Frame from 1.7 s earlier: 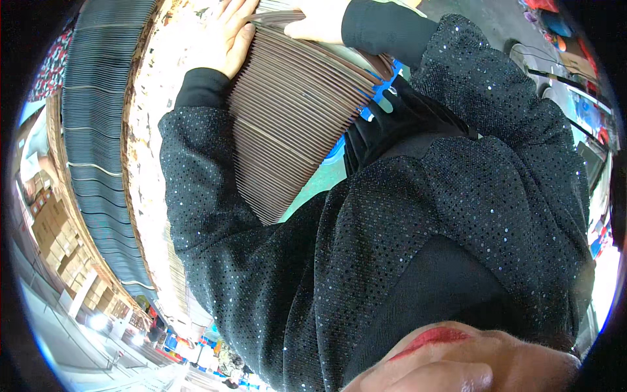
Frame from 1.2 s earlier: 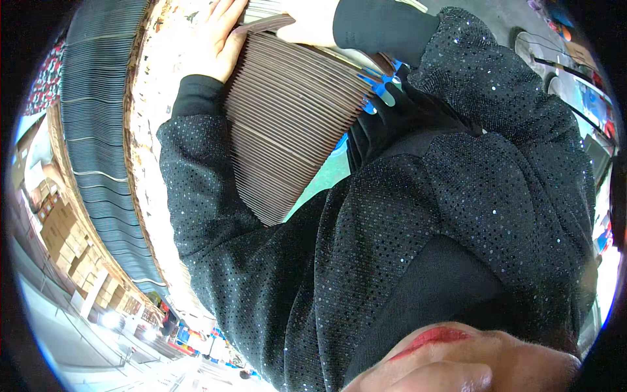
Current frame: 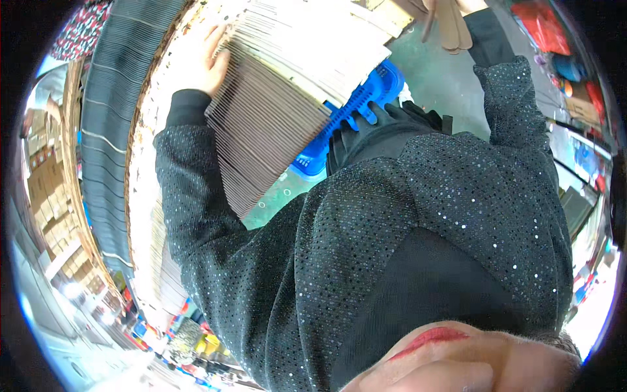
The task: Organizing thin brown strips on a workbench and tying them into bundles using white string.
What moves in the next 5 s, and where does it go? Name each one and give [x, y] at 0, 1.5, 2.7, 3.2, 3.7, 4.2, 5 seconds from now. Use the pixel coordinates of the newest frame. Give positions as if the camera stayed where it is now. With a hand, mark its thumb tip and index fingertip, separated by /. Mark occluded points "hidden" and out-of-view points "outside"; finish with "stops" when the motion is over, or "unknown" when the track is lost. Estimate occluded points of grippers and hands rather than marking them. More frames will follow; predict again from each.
bundle of brown strips: [449, 18] outside outside outside [297, 18] [323, 36] [320, 32]
left hand: [225, 52]/[225, 24] outside outside outside [324, 12]/[312, 8] [355, 34]/[339, 23] [364, 30]/[340, 18]
right hand: outside outside [336, 11]/outside [337, 22]/[313, 4] outside outside unknown

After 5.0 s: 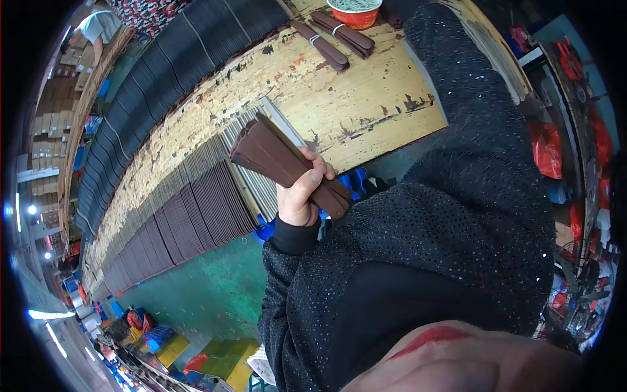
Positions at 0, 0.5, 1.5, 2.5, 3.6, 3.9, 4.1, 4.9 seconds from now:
bundle of brown strips: [287, 167] [291, 160] [246, 183] [289, 177] [302, 39] [312, 43] [325, 54] hidden
white string: hidden [315, 135] [286, 179] [303, 173] [298, 35] [305, 35] hidden hidden
tied bundle of brown strips: [319, 44] [319, 44] [319, 44] [319, 44] [319, 44] [330, 38] [343, 44] hidden
tied bundle of brown strips: [343, 32] [343, 32] hidden hidden [337, 27] [343, 29] [355, 36] hidden
left hand: [315, 174]/[308, 153] [313, 166]/[313, 143] [254, 185]/[267, 152] [305, 179]/[304, 161] [318, 46]/[294, 41] [326, 45]/[300, 42] [305, 79]/[288, 69] [253, 216]/[249, 192]
right hand: outside [304, 130]/[302, 125] [351, 186]/[356, 186] [332, 172]/[324, 170] [345, 46]/[350, 28] [347, 45]/[354, 26] [368, 52]/[375, 32] [290, 161]/[291, 132]

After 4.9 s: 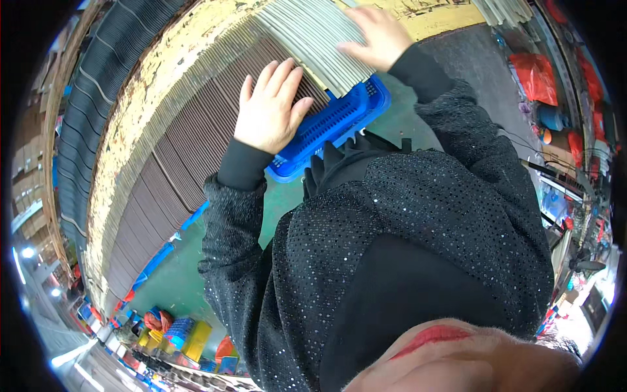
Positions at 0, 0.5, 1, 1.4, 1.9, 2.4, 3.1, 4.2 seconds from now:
bunch of pale grey strips: [318, 39] [317, 35] [316, 35] [315, 34] [320, 16] [317, 3] [327, 6] outside
left hand: [307, 99]/[300, 69] [297, 83]/[296, 72] [291, 83]/[293, 73] [295, 82]/[297, 69] [309, 84]/[302, 70] [310, 83]/[301, 68] [324, 73]/[312, 60] [302, 90]/[298, 72]
right hand: [343, 41]/[343, 12] [303, 63]/[305, 23] [299, 67]/[299, 24] [301, 66]/[297, 26] [326, 48]/outside [346, 29]/outside [362, 21]/outside outside

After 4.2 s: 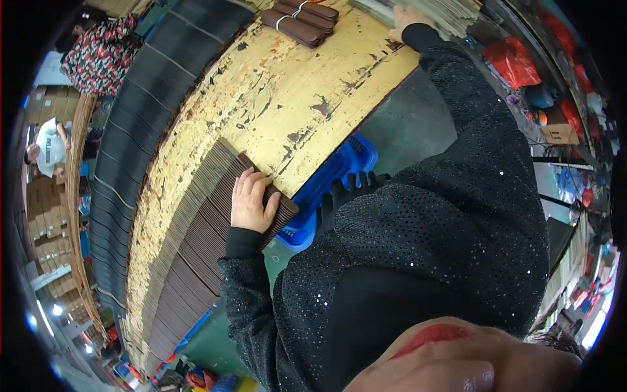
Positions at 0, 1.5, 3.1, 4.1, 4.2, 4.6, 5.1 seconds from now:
bunch of brown strips: hidden hidden [265, 148] [253, 147] [252, 150] [254, 153] [290, 155]
left hand: [276, 194]/[269, 179] [220, 144]/[224, 125] unknown
right hand: [395, 32]/[400, 12] [276, 167]/[271, 155] [275, 157]/[285, 148] [265, 165]/[279, 153] [264, 163]/[275, 153] [269, 167]/[278, 155] [271, 137]/[278, 114]

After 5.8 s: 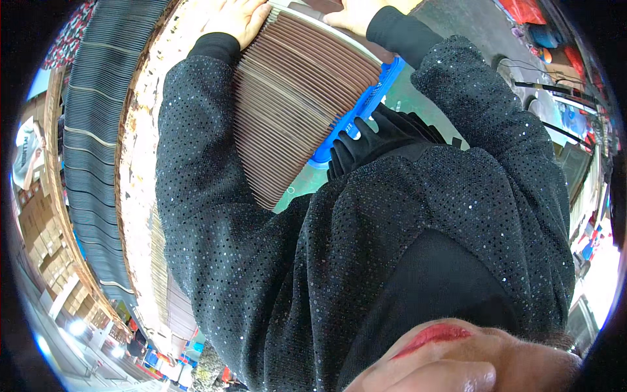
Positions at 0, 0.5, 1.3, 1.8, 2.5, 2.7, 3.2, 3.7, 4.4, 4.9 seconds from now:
bunch of brown strips: [328, 8] [373, 38] [339, 35] [279, 23] [349, 46] [287, 20] [264, 29] [357, 30] [393, 1] hidden
right hand: [324, 13]/outside [326, 1]/outside [307, 12]/outside [292, 37]/[295, 21] [303, 19]/[310, 9] [292, 29]/[287, 8] [290, 41]/[289, 25] outside outside [288, 49]/[290, 40]

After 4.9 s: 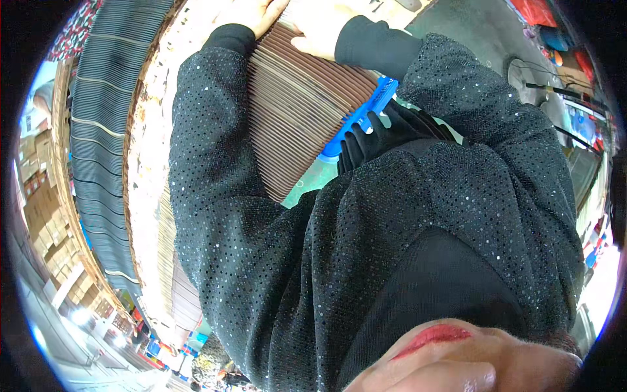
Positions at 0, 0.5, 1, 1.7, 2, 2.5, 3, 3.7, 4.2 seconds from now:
bunch of brown strips: hidden [292, 17] [291, 22] [298, 33] [302, 56] [280, 48] [305, 63] [303, 69] [322, 74]
right hand: [299, 40]/[302, 32] [298, 30]/[295, 21] [292, 27]/[295, 16] [292, 25]/[298, 11] [278, 46]/[291, 29] [287, 59]/[295, 44] [285, 49]/[289, 36] [271, 49]/[278, 38] [283, 49]/[285, 38]

